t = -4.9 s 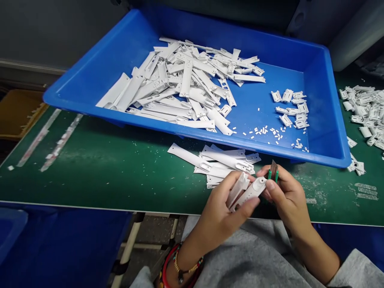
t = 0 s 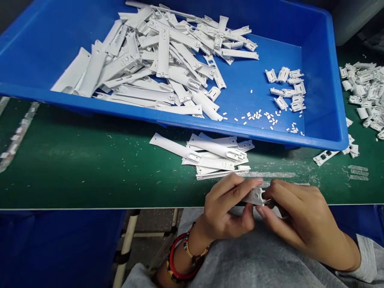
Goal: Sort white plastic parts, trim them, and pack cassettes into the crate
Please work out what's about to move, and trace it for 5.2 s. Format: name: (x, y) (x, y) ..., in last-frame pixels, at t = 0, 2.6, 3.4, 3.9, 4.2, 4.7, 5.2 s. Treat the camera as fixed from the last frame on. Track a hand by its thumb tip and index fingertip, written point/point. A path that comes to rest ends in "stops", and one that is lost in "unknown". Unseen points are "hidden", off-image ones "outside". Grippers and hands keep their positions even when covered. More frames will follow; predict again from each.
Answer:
green utility knife: (271, 203) hidden (285, 165) stops
few white slotted plastic strips: hidden outside (239, 40) (240, 43) (241, 38) (243, 30) (247, 34)
left hand: (251, 203)/(261, 182) outside/(209, 2) outside/(243, 1) (228, 23)/(237, 30) (233, 32)/(237, 32) (248, 15)/(242, 33) (247, 14)/(245, 2)

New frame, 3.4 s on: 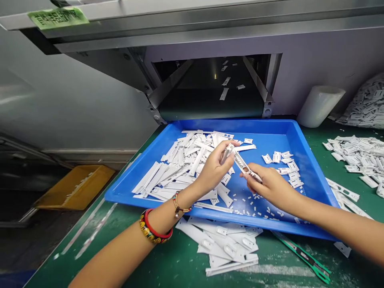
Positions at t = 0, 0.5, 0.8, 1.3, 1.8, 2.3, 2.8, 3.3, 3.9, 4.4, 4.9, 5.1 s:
few white slotted plastic strips: (240, 162) (241, 162) (240, 161) (242, 156) (243, 158) (239, 170) (231, 168) (231, 167) (242, 168) (225, 165) (249, 155) (247, 158)
left hand: (236, 153)/(240, 146) (233, 158)/(239, 151) (236, 160)/(239, 155) (242, 156)/(242, 155) (241, 157)/(241, 143) (239, 168)/(247, 155) (232, 158)/(241, 155) (225, 147)/(224, 148) (240, 151)/(236, 153) (229, 146)/(223, 142) (243, 154)/(239, 158) (241, 156)/(235, 161)
right hand: (244, 176)/(249, 184) (245, 175)/(247, 185) (241, 175)/(244, 183) (241, 166)/(247, 170) (239, 166)/(248, 175) (240, 179)/(249, 184) (234, 174)/(243, 189) (242, 163)/(236, 187) (241, 161)/(241, 178) (257, 137)/(253, 156) (257, 149)/(259, 152) (255, 153)/(256, 156)

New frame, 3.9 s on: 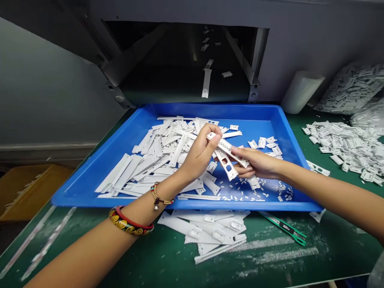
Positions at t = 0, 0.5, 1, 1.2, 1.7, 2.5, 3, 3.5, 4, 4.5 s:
few white slotted plastic strips: (227, 154) (207, 153) (234, 141) (232, 144) (227, 146) (220, 154) (319, 154) (323, 180) hidden hidden
bundle of white plastic cassette parts: hidden hidden hidden hidden hidden hidden hidden hidden (224, 134) (216, 123)
left hand: (224, 137)/(220, 139) (212, 133)/(205, 129) (228, 140)/(223, 146) (225, 143)/(219, 149) (216, 150)/(217, 148) (221, 140)/(211, 139) (220, 129)/(223, 134) (184, 106)/(176, 122) (203, 143)/(203, 133) (206, 126)/(210, 123)
right hand: (225, 148)/(226, 165) (241, 122)/(238, 143) (242, 133)/(244, 138) (241, 139)/(241, 142) (238, 148)/(240, 151) (213, 177)/(217, 167) (328, 162)/(329, 162) (312, 159)/(314, 153) (230, 143)/(224, 135) (223, 122)/(222, 129)

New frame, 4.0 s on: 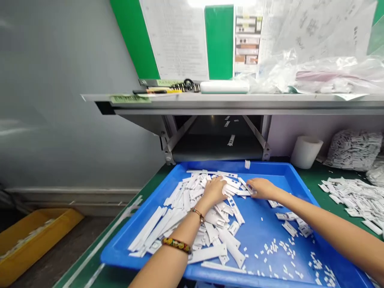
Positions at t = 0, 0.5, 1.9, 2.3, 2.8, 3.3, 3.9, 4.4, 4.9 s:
bundle of white plastic cassette parts: (245, 186) (241, 177) (261, 156) (244, 177) (247, 174) (243, 181) (247, 173) (249, 169) (255, 169)
left hand: (228, 194)/(227, 184) (232, 179)/(235, 177) (241, 189)/(246, 189) (236, 179)/(239, 170) (229, 174)/(226, 172) (227, 180)/(227, 180) (227, 176)/(232, 179) (230, 175)/(234, 182) (239, 178)/(242, 185)
right hand: (252, 195)/(245, 186) (248, 177)/(245, 182) (257, 161)/(261, 167) (242, 186)/(240, 186) (244, 180)/(246, 184) (243, 191)/(247, 192) (244, 173)/(248, 182) (244, 176)/(246, 175) (248, 168)/(251, 176)

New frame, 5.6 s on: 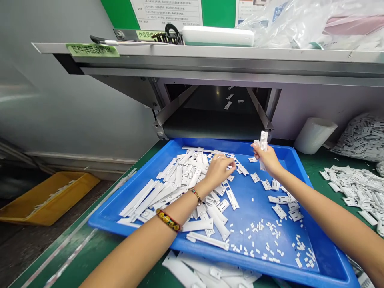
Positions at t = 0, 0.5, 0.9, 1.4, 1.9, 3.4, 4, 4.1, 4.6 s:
bundle of white plastic cassette parts: (263, 144) (259, 144) (252, 154) (248, 156) outside (267, 160) (271, 162) (271, 162) (274, 160)
left hand: (233, 165)/(234, 168) (241, 149)/(237, 148) (235, 143)/(236, 139) (229, 150)/(238, 141) (231, 146)/(229, 148) (254, 174)/(254, 174) (251, 167)/(251, 164) (249, 163)/(249, 159) (243, 157)/(242, 157)
right hand: (254, 142)/(257, 147) (247, 152)/(246, 152) (239, 162)/(239, 163) (238, 164)/(242, 169) (356, 190)/(374, 201) (254, 166)/(256, 166) (259, 161)/(261, 170) (258, 161)/(260, 169) (257, 165)/(264, 164)

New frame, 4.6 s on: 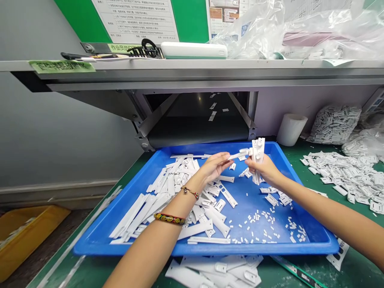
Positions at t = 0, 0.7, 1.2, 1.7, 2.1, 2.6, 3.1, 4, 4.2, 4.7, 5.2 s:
bundle of white plastic cassette parts: (258, 154) (277, 146) (277, 147) (264, 151) (253, 158) (252, 162) (304, 149) (340, 212) (339, 187) (258, 161) (253, 161)
short white plastic cassette part: hidden hidden hidden hidden hidden hidden (227, 177) (227, 177) (228, 180) (235, 159) (240, 167)
left hand: (232, 157)/(230, 156) (244, 168)/(247, 168) (239, 167)/(244, 167) (251, 165)/(250, 161) (243, 162)/(244, 154) (234, 160)/(237, 155) (231, 151)/(230, 149) (222, 167)/(222, 171) (228, 182)/(229, 179) (229, 162)/(227, 158) (245, 176)/(246, 172)
right hand: (244, 161)/(250, 160) (264, 142)/(268, 143) (263, 143)/(270, 143) (252, 154)/(254, 155) (246, 166)/(251, 163) (244, 172)/(248, 170) (295, 165)/(302, 165) (333, 218)/(334, 217) (325, 197)/(333, 203) (242, 163)/(248, 159) (240, 165)/(245, 163)

